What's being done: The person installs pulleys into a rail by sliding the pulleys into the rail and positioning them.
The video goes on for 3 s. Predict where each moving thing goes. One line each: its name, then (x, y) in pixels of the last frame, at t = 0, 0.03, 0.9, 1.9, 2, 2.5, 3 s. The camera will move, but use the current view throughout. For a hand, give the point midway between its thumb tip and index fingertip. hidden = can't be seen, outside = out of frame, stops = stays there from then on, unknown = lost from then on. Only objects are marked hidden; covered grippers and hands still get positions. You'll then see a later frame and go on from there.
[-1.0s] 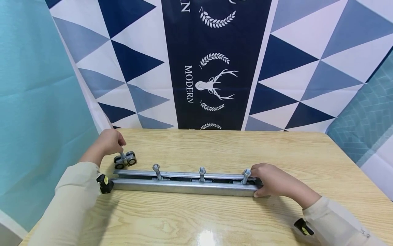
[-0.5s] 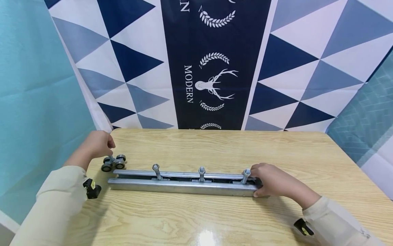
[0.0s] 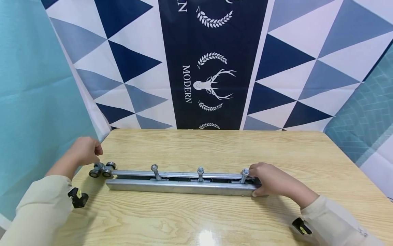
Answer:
four-wheel metal pulley with bolt: (102, 169) (101, 170) (100, 179) (111, 179) (113, 178) (117, 178) (120, 178)
left hand: (105, 158) (105, 159) (103, 169) (117, 170) (118, 170) (122, 170) (125, 170)

